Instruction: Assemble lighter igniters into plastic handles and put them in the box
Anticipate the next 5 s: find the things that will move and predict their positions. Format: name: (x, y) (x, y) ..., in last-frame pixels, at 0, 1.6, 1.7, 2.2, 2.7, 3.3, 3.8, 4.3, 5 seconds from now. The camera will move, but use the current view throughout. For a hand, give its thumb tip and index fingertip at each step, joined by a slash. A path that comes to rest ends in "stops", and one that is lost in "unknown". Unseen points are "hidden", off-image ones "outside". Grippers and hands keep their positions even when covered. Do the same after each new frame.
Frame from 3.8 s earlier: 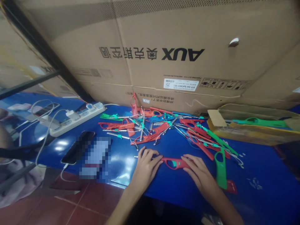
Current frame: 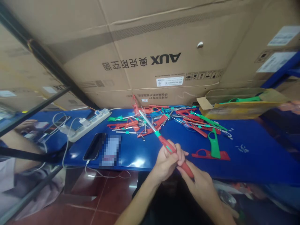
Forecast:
red lighter with metal nozzle and green trigger: (167, 145) (172, 171) (170, 173) (175, 173) (177, 163) (178, 174) (194, 178) (184, 167) (186, 182)
left hand: (180, 153)/(175, 153) (169, 174)/(173, 172) (168, 175)/(173, 174) (174, 176)/(174, 177) (176, 166)/(176, 162) (180, 186)/(174, 175) (204, 199)/(193, 183) (188, 180)/(180, 174) unknown
right hand: (181, 168)/(176, 161) (176, 168)/(172, 163) (174, 171)/(170, 164) (179, 175)/(173, 169) (180, 166)/(172, 157) (188, 164)/(186, 166) (214, 159)/(204, 170) (195, 155)/(188, 162) (217, 154)/(213, 170)

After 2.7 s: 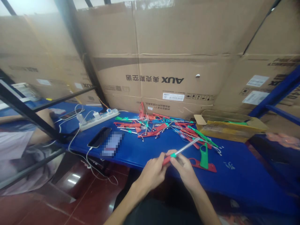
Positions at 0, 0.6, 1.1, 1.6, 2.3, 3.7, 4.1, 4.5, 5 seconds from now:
red lighter with metal nozzle and green trigger: (167, 160) (167, 167) (178, 163) (172, 158) (172, 174) (178, 172) (179, 174) (164, 147) (155, 142)
left hand: (166, 164)/(168, 161) (167, 178)/(163, 170) (182, 177)/(177, 172) (174, 168)/(168, 166) unknown
right hand: (170, 159)/(165, 154) (176, 157)/(174, 160) (192, 146)/(185, 155) (181, 146)/(176, 153) (199, 153)/(195, 167) (195, 144)/(196, 162) (197, 146)/(197, 164) (179, 155)/(180, 144) (163, 156)/(161, 150)

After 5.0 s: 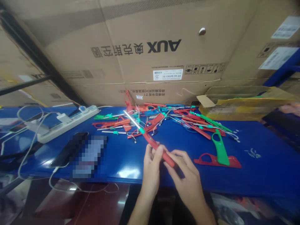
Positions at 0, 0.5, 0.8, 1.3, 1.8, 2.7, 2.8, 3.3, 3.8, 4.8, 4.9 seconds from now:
red lighter with metal nozzle and green trigger: (152, 142) (151, 144) (156, 145) (158, 143) (158, 143) (153, 138) (155, 138) (159, 139) (158, 138) (151, 139) (151, 139)
small silver screw: hidden hidden hidden hidden (246, 150) (167, 169) (166, 169) (165, 170) (166, 169) hidden hidden
left hand: (160, 145)/(160, 144) (163, 146)/(163, 143) (164, 144)/(167, 145) (168, 144)/(169, 146) (167, 145)/(170, 146) (154, 142)/(164, 155) (155, 143)/(165, 156) (160, 144)/(169, 158) (159, 144)/(169, 155) (152, 144)/(163, 152) (152, 144)/(163, 153)
right hand: (168, 163)/(163, 154) (186, 163)/(181, 160) (249, 152)/(251, 154) (250, 152)/(249, 153) (247, 149)/(250, 152) (168, 168)/(168, 171) (167, 169)/(166, 171) (167, 170)/(164, 173) (168, 169)/(164, 170) (170, 170)/(161, 163) (170, 170)/(161, 164)

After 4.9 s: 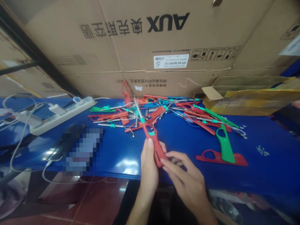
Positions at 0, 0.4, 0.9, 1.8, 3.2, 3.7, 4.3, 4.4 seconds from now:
red lighter with metal nozzle and green trigger: (150, 133) (149, 133) (151, 134) (155, 133) (143, 97) (146, 99) stops
left hand: (150, 139)/(162, 148) (152, 138)/(161, 148) (153, 138)/(162, 149) (159, 139)/(165, 146) (144, 96)/(148, 107) (145, 99)/(151, 110) (148, 99)/(154, 111) (148, 98)/(154, 111)
right hand: (170, 167)/(160, 161) (191, 152)/(190, 138) (216, 129)/(212, 119) (174, 126)/(178, 124) (171, 125)/(169, 122) (167, 128)/(165, 126) (170, 126)/(169, 126) (171, 125)/(171, 125)

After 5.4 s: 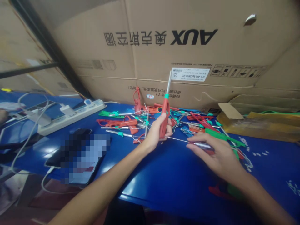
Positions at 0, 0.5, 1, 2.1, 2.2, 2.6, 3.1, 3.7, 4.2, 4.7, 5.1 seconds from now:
red lighter with metal nozzle and green trigger: (165, 111) (163, 109) (162, 109) (163, 109) (161, 108) (159, 106) (158, 104) (159, 103) (159, 103) (164, 107) (165, 107)
purple-handled screwdriver: (192, 143) (188, 140) (187, 139) (189, 138) (189, 138) (187, 139) (188, 141) (189, 137) (186, 139) (192, 142) (194, 142)
right hand: (190, 145)/(189, 143) (188, 144)/(187, 141) (189, 141)/(185, 141) (189, 138)/(190, 136) (189, 140)/(190, 136) (186, 143)/(189, 138) (185, 143)/(189, 142) (189, 137)/(190, 137) (188, 139)/(187, 143) (189, 145)/(189, 144) (190, 148)/(192, 142)

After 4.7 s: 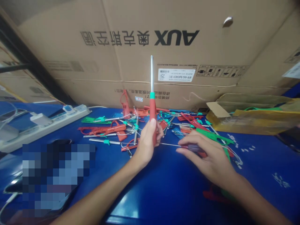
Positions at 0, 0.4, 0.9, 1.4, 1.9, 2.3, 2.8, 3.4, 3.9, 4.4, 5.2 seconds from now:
red lighter with metal nozzle and green trigger: (153, 111) (153, 111) (150, 111) (150, 113) (152, 113) (151, 113) (160, 116) (159, 119) (157, 117) (156, 120) (162, 121)
purple-handled screwdriver: (184, 147) (185, 146) (181, 141) (178, 142) (177, 146) (172, 146) (172, 152) (171, 152) (172, 151) (174, 158) (182, 143)
left hand: (155, 118)/(160, 131) (155, 120)/(160, 132) (154, 119)/(158, 132) (153, 118)/(157, 131) (154, 119)/(158, 133) (153, 120)/(155, 135) (162, 124)/(161, 136) (159, 128)/(159, 143) (158, 125)/(160, 140) (157, 130)/(160, 143) (172, 131)/(165, 132)
right hand: (180, 150)/(181, 150) (182, 153)/(184, 147) (180, 147)/(178, 139) (177, 143)/(177, 143) (174, 148)/(176, 147) (169, 145)/(171, 147) (169, 152)/(169, 151) (169, 152)/(173, 159) (169, 152)/(169, 153) (168, 154)/(167, 161) (177, 143)/(172, 138)

